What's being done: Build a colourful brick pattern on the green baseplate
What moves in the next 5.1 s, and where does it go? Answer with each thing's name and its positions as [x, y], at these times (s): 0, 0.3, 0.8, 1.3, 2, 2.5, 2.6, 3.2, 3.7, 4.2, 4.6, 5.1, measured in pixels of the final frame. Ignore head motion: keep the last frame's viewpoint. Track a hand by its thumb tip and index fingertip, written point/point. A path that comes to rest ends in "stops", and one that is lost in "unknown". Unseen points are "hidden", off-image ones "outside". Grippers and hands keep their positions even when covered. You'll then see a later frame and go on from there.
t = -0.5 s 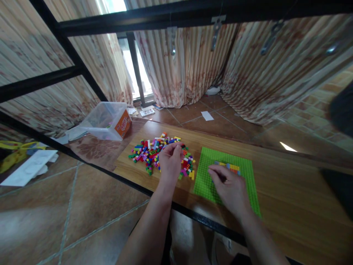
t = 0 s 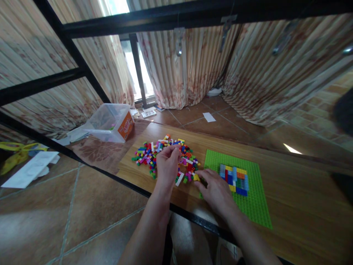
small yellow brick: hidden hidden hidden hidden [201, 164] [206, 167] [203, 167] [197, 172] hidden hidden hidden [202, 162]
left hand: [182, 146]/[182, 148] [182, 146]/[182, 148] [169, 155]/[170, 148] [176, 162]/[176, 154] [203, 171]/[202, 154] [206, 164]/[205, 168] [199, 163]/[201, 167] [186, 164]/[187, 163] [175, 164]/[178, 155] [171, 162]/[176, 154] [172, 158]/[179, 153] [199, 165]/[200, 162]
right hand: [197, 181]/[194, 176] [200, 177]/[196, 174] [193, 175]/[193, 172] [195, 171]/[193, 171] [203, 164]/[200, 167] [206, 167]/[202, 170] [203, 167]/[200, 169] [200, 173]/[196, 172] [201, 171]/[196, 171] [200, 171]/[196, 171] [199, 170]/[196, 171] [199, 166]/[197, 162]

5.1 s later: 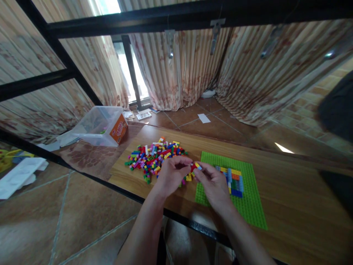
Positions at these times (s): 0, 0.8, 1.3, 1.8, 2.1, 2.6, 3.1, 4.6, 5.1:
lime green brick: hidden hidden hidden hidden [197, 167] [197, 168] [197, 169] [230, 160] [246, 171]
light blue square brick: [200, 169] [198, 170] [199, 170] [200, 171] [201, 167] hidden hidden [191, 167] [191, 167]
left hand: [194, 168]/[195, 165] [178, 160]/[182, 162] [202, 166]/[200, 168] [200, 167]/[197, 168] [196, 164]/[197, 164] [205, 172]/[207, 168] [185, 163]/[184, 159] [175, 169]/[179, 166] [184, 162]/[186, 159]
right hand: [194, 170]/[192, 165] [194, 174]/[194, 164] [197, 174]/[194, 167] [199, 174]/[196, 168] [205, 166]/[201, 164] [203, 165]/[198, 170] [199, 165]/[196, 166] [235, 162]/[234, 158] [246, 174]/[244, 171]

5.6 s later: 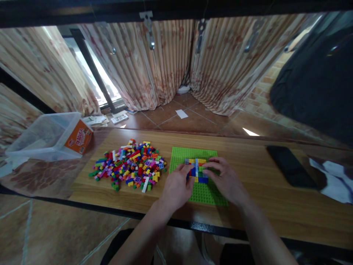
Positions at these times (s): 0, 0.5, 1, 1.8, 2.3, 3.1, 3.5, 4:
left hand: [192, 179]/[196, 170] [193, 177]/[198, 169] [194, 178]/[198, 168] [198, 182]/[200, 169] [198, 180]/[199, 169] [187, 173]/[188, 164] [127, 166]/[131, 155] [115, 174]/[121, 168]

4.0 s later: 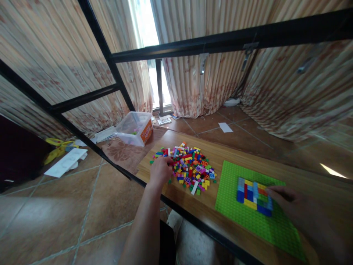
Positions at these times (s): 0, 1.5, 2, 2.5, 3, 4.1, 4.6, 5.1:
long red brick: hidden [224, 174] [228, 171] hidden hidden [246, 180] [253, 179] [257, 184]
left hand: [170, 166]/[174, 162] [232, 178]/[229, 180] [231, 177]/[226, 184] [209, 161]/[204, 167] [205, 162]/[201, 168] [240, 174]/[239, 181] [254, 181]/[253, 179] [254, 182]/[255, 184]
right hand: [266, 189]/[265, 192] [233, 175]/[228, 175] [233, 170]/[226, 185] [213, 178]/[210, 173] [206, 176]/[203, 166] [255, 186]/[247, 185] [255, 182]/[250, 184] [270, 180]/[260, 173]

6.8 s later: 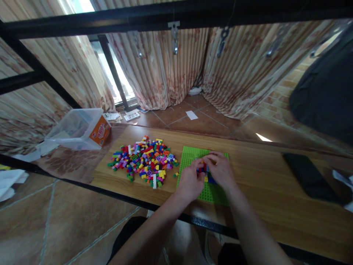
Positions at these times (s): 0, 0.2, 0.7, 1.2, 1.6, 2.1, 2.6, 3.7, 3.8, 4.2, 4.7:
light blue square brick: [170, 157] [170, 157] [178, 157] [187, 158] [193, 158] [199, 158] [206, 154] [202, 160] stops
left hand: [202, 175]/[206, 161] [200, 174]/[204, 160] [173, 159]/[173, 151] [173, 157]/[175, 153] [192, 161]/[195, 152] [197, 161]/[204, 154] [208, 157]/[206, 155] [197, 163]/[200, 155] [197, 163]/[200, 154] [198, 164]/[201, 155] [200, 171]/[201, 155]
right hand: [205, 157]/[202, 160] [208, 159]/[203, 159] [203, 165]/[203, 159] [210, 159]/[205, 157] [214, 155]/[209, 155] [213, 157]/[208, 154] [204, 158]/[200, 154] [205, 160]/[202, 157] stops

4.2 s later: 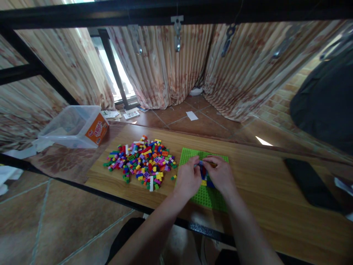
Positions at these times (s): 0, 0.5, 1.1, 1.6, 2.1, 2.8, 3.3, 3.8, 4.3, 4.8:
orange brick: [165, 153] [165, 153] hidden hidden [191, 159] [201, 165] [200, 169] stops
left hand: [197, 167]/[200, 157] [199, 174]/[200, 158] [164, 155]/[168, 149] [163, 154]/[166, 153] [190, 158]/[194, 157] [192, 163]/[197, 162] [195, 169]/[201, 171] [197, 167]/[201, 171] [197, 167]/[200, 170] [197, 169]/[200, 173]
right hand: [205, 161]/[202, 162] [204, 161]/[201, 162] [205, 161]/[202, 163] [205, 162]/[202, 162] [211, 159]/[208, 156] [199, 169]/[197, 164] [204, 166]/[202, 161] [205, 164]/[203, 165] stops

